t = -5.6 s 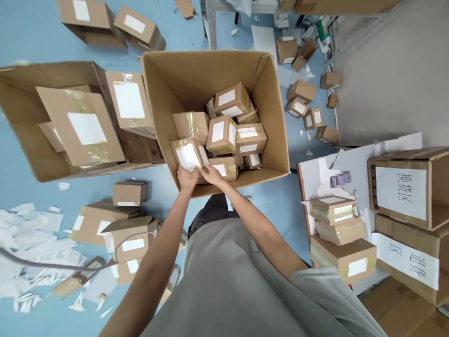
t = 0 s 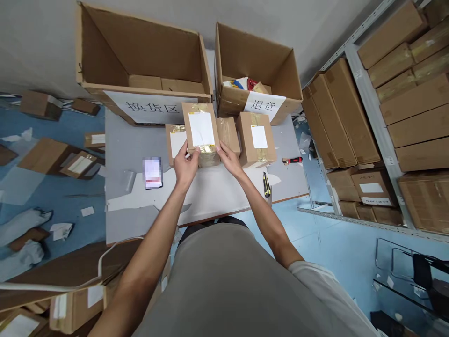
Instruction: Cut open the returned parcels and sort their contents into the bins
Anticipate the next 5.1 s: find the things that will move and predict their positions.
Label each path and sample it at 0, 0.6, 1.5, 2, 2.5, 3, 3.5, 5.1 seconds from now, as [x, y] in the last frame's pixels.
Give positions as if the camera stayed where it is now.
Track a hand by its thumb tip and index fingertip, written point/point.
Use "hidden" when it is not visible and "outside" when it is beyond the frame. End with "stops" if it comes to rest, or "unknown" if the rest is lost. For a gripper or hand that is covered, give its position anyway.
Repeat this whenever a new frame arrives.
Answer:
small oblong taped cardboard parcel: [201, 130] [218, 182] [219, 195] [216, 197] [217, 198] [220, 196] [228, 195] [218, 196]
left hand: [199, 148]/[192, 138] [196, 190]/[198, 183] [202, 203]/[198, 194] [202, 214]/[199, 208] [199, 212]/[196, 203] [201, 203]/[201, 202] [220, 214]/[216, 206] [206, 210]/[206, 212]

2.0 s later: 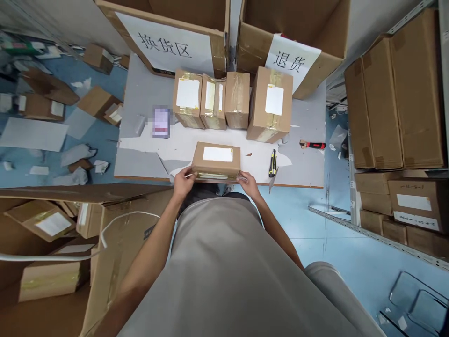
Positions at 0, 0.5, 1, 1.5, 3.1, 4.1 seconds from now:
small oblong taped cardboard parcel: [216, 162] [217, 165] [219, 162] [226, 162] [218, 161] [235, 158]
left hand: [196, 172]/[196, 167] [194, 170]/[194, 162] [197, 161]/[198, 162] [210, 174]/[210, 167] [200, 170]/[202, 173] [228, 163]/[229, 158]
right hand: [235, 177]/[234, 171] [238, 174]/[238, 166] [237, 164]/[237, 167] [250, 170]/[248, 173] [236, 171]/[235, 170] [259, 157]/[256, 159]

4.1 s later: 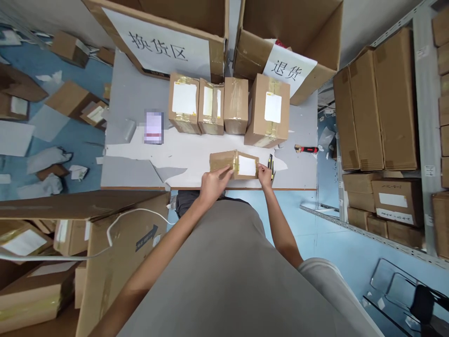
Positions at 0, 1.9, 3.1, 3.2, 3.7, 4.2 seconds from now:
small oblong taped cardboard parcel: [234, 165] [220, 168] [217, 169] [221, 168] [221, 168] [215, 169]
black and yellow utility knife: [271, 167] [255, 165] [218, 168] [236, 168] [253, 169] [249, 173]
left hand: [229, 171]/[230, 166] [202, 172]/[201, 166] [203, 172]/[204, 163] [203, 172]/[204, 164] [203, 171]/[203, 163] [197, 170]/[195, 164]
right hand: [258, 163]/[254, 164] [251, 169]/[254, 161] [223, 168]/[212, 166] [239, 168]/[233, 167] [260, 172]/[249, 167] [246, 171]/[244, 171]

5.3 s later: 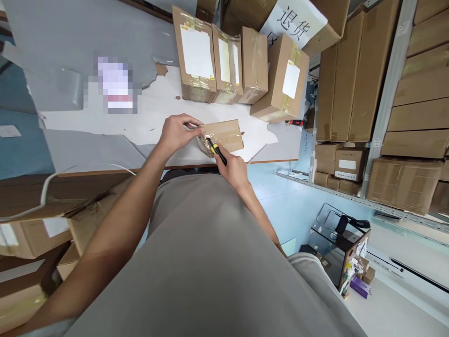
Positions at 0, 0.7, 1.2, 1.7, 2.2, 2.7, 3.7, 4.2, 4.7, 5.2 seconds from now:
small oblong taped cardboard parcel: [222, 138] [221, 136] [222, 140] [221, 136] [219, 136] [218, 138] [218, 139] [212, 140] [210, 143] [215, 140]
black and yellow utility knife: [217, 151] [207, 146] [214, 163] [250, 143] [240, 143] [240, 143] [242, 147] [237, 135] [227, 140] [214, 146]
left hand: [204, 131]/[203, 126] [206, 130]/[202, 126] [202, 132]/[201, 129] [238, 138]/[236, 129] [232, 140]/[233, 127] [232, 141]/[234, 129] [231, 140]/[234, 129] [202, 147]/[199, 138] [195, 149]/[187, 144] [197, 148]/[192, 139]
right hand: [217, 154]/[217, 142] [210, 152]/[209, 149] [218, 170]/[215, 168] [249, 144]/[245, 141] [241, 145]/[236, 141] [243, 147]/[239, 141] [248, 154]/[243, 150] [236, 134]/[233, 138] unknown

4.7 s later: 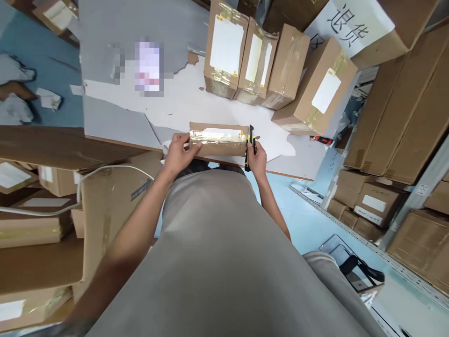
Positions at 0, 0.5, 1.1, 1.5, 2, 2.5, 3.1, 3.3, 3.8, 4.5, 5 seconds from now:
small oblong taped cardboard parcel: [218, 140] [224, 138] [224, 138] [223, 139] [216, 138] [215, 135] [227, 138] [227, 138] [226, 137] [227, 136] [224, 139]
black and yellow utility knife: [236, 141] [220, 145] [215, 140] [263, 143] [255, 146] [248, 148] [241, 150] [228, 151] [213, 145] [205, 160] [250, 154]
left hand: [200, 143]/[196, 136] [203, 143]/[203, 132] [204, 142]/[203, 134] [200, 142]/[201, 133] [192, 141]/[191, 131] [188, 137]/[187, 130] [210, 127]/[209, 121] [214, 127]/[212, 121] [215, 126]/[211, 123] [211, 121]/[212, 119] [217, 133]/[212, 116]

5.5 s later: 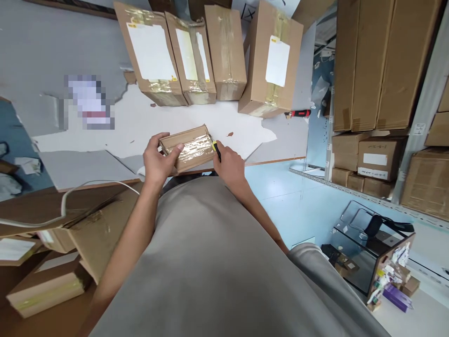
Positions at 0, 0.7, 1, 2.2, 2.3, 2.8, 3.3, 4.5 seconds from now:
black and yellow utility knife: [216, 149] [218, 154] [216, 148] [216, 150] [217, 152] [217, 152] [216, 150] [245, 146]
right hand: [218, 154]/[216, 143] [223, 163]/[222, 156] [222, 157]/[221, 147] [222, 161]/[220, 149] [223, 162]/[220, 149] [222, 161]/[219, 147] [221, 159]/[218, 145] [243, 149]/[244, 144]

